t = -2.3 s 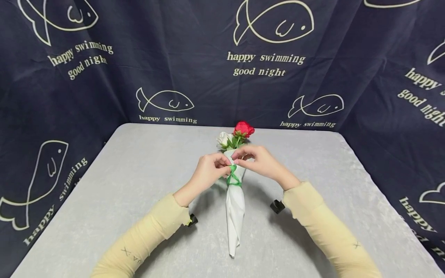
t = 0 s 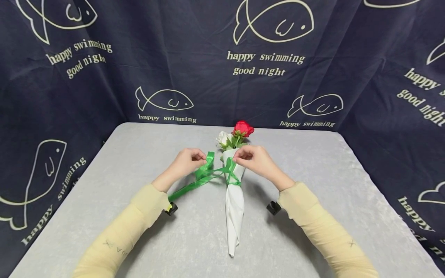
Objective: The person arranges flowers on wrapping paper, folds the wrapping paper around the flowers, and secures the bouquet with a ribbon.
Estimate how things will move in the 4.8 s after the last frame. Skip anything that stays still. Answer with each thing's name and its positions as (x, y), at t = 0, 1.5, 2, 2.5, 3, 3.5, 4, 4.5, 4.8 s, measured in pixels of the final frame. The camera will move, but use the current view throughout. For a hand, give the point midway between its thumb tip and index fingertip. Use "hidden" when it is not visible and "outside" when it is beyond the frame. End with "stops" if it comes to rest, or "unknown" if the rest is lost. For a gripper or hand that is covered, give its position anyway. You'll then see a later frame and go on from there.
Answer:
green satin ribbon: (217, 173) (229, 166) (231, 183) (229, 181) stops
left hand: (210, 162) (256, 186) (240, 166) (233, 159) (235, 159) (233, 160) stops
right hand: (239, 160) (240, 156) (240, 157) (240, 158) (238, 158) (242, 169) (237, 194) (242, 194) (252, 195)

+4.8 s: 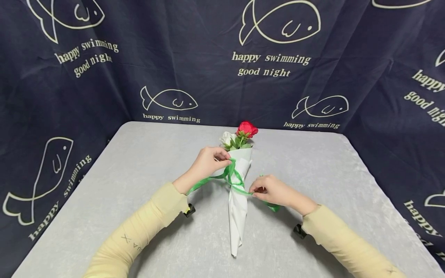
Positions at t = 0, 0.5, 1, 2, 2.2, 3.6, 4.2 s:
right hand: (256, 195) (270, 196) (282, 198) (295, 194) (293, 187) (241, 183) (244, 181)

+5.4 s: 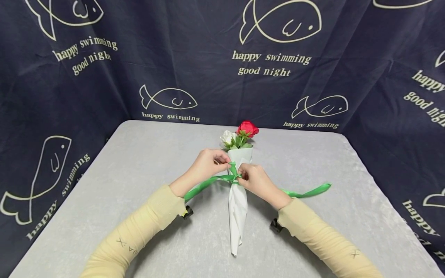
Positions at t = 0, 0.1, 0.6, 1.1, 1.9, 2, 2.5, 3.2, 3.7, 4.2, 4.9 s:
left hand: (234, 166) (234, 166) (234, 166) (233, 166) (229, 168) (229, 169) (229, 169) (227, 170) (225, 171) (222, 172) (217, 172)
right hand: (244, 178) (245, 178) (244, 180) (244, 180) (247, 173) (247, 172) (247, 172) (248, 177) (251, 176) (253, 177) (256, 177)

